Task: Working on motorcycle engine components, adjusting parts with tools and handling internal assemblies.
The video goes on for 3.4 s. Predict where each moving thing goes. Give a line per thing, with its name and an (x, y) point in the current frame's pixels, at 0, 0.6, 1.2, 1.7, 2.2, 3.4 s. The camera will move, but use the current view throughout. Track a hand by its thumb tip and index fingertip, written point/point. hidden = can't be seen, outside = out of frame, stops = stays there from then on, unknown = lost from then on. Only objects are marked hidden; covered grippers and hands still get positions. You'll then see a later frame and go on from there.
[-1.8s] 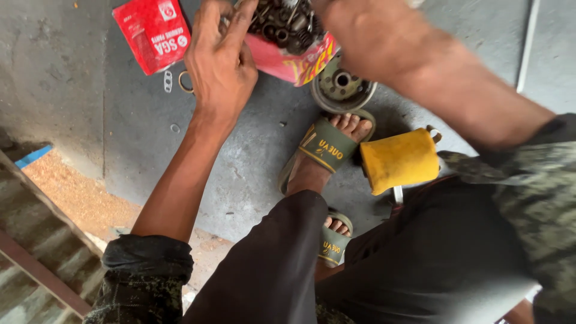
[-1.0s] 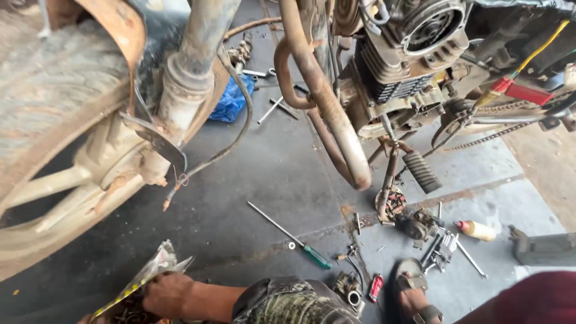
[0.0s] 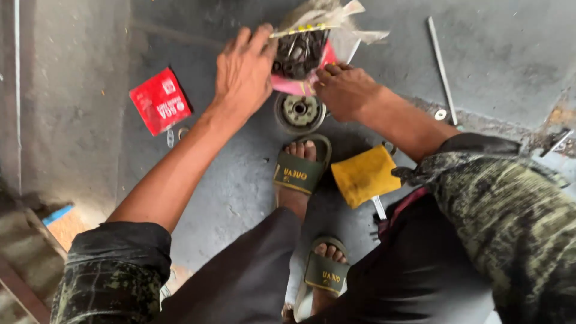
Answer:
pink and clear plastic bag of metal parts: (301, 52) (300, 60) (302, 64) (295, 66) (309, 57) (309, 68)
left hand: (261, 68)/(272, 41) (267, 74)/(269, 45) (259, 80)/(275, 45) (257, 88)/(273, 51) (266, 94)/(282, 57) (277, 86)/(298, 45)
right hand: (333, 99)/(324, 86) (348, 112)/(331, 91) (315, 87)/(292, 66) (308, 88)/(291, 79) (291, 83)/(284, 72) (328, 72)/(313, 50)

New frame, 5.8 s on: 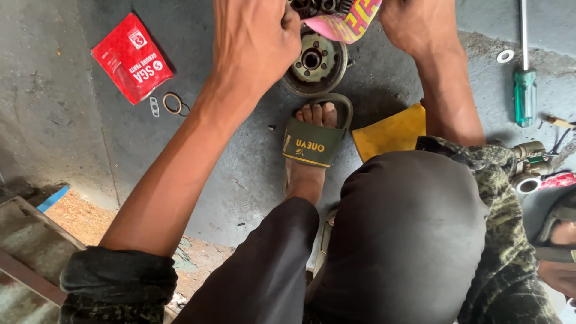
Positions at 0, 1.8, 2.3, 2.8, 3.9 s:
pink and clear plastic bag of metal parts: (333, 13) (304, 12) (290, 19) (299, 12) outside
left hand: (281, 10)/(277, 11) (265, 18)/(273, 1) (266, 24)/outside (265, 28)/outside (279, 28)/outside

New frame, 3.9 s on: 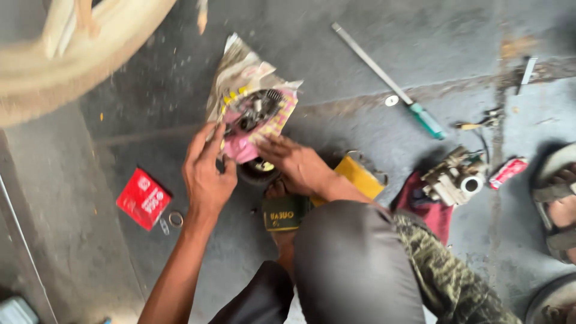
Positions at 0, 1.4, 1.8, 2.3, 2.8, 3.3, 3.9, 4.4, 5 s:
pink and clear plastic bag of metal parts: (250, 110) (228, 100) stops
yellow pouch with metal clips: (358, 177) (330, 158) (325, 156) (318, 146) (381, 47) (419, 20) stops
maroon cloth rag: (423, 209) (423, 209) (423, 209) (423, 209) (423, 209) (407, 204) (455, 243) (441, 233) (475, 249)
silver open-end wrench: hidden hidden hidden hidden (336, 209) (336, 209) (344, 222) (329, 210) (346, 150)
silver cylindrical metal tool: hidden (448, 208) (448, 208) (448, 208) (448, 208) (448, 208) (448, 208) (427, 212) (456, 210)
left hand: (225, 159)/(222, 123) (293, 174)/(304, 151) (301, 172)/(308, 146) (300, 166)/(303, 126) (340, 86)/(346, 26) (351, 66)/outside (332, 213)/(350, 210) (320, 207)/(340, 209) (337, 137)/(347, 134)
right hand: (285, 175)/(261, 145) (320, 178)/(318, 161) (332, 165)/(336, 147) (360, 161)/(375, 142) (391, 218)/(426, 210) (367, 224)/(394, 206) (429, 254)/(430, 268) (384, 240)/(411, 238) (461, 282)/(470, 298)

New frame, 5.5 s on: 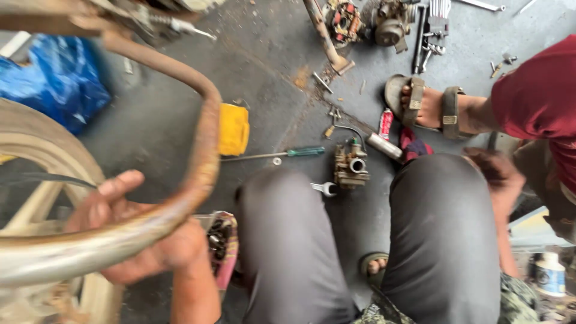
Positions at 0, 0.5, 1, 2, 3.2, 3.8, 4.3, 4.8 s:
long screwdriver with green handle: (272, 155) (272, 155) (272, 155) (272, 155) (272, 155) (272, 155) (299, 151) (339, 117)
left hand: (165, 201)/(122, 183) (188, 214)/(169, 192) (189, 191)/(187, 173) (227, 134)/(216, 136) (222, 137)/(222, 144) (213, 144)/(210, 149) (225, 151)/(209, 151) (246, 130)/(226, 115)
right hand: (464, 153)/(466, 152) (440, 103)/(441, 98) outside outside outside outside/(282, 14) (320, 155)/(311, 144) (368, 135)/(355, 116)

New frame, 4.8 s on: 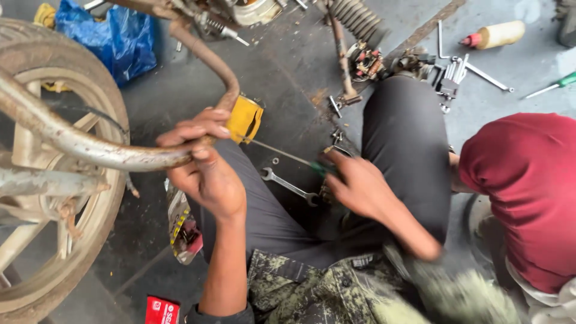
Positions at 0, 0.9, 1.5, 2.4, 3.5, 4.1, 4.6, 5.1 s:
long screwdriver with green handle: (295, 158) (384, 79) (343, 60) (339, 49) (320, 52) (329, 49) (326, 45) (326, 45)
left hand: (205, 155)/(202, 135) (236, 133)/(209, 114) (299, 17)/(304, 11) (303, 3)/outside (359, 82)/(365, 86) (366, 72)/(362, 78) (132, 164)/(126, 152) (140, 145)/(148, 164)
right hand: (324, 177)/(321, 158) (419, 133)/(416, 118) (368, 108)/(377, 78) (368, 93)/(370, 72) (367, 84)/(354, 89) (365, 100)/(374, 71) (369, 88)/(369, 66) (365, 78)/(363, 60)

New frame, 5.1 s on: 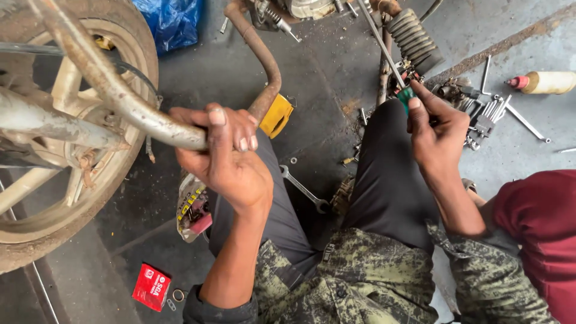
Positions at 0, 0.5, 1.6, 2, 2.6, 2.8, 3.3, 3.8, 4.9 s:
long screwdriver with green handle: (389, 59) (374, 66) (358, 79) (360, 85) (356, 92) (359, 91) (354, 98) (357, 98) (361, 100)
left hand: (215, 110)/(215, 129) (220, 119)/(215, 127) (260, 98)/(271, 101) (261, 100)/(271, 102) (366, 129)/(377, 128) (374, 128)/(382, 128) (374, 126)/(378, 115) (380, 120)/(371, 115) (375, 127)/(373, 111)
right hand: (411, 97)/(412, 80) (406, 107)/(389, 116) (383, 131)/(384, 119) (383, 133)/(387, 121) (399, 120)/(371, 131) (404, 128)/(390, 133) (397, 157)/(382, 152) (384, 170)/(387, 152) (384, 169)/(395, 153)

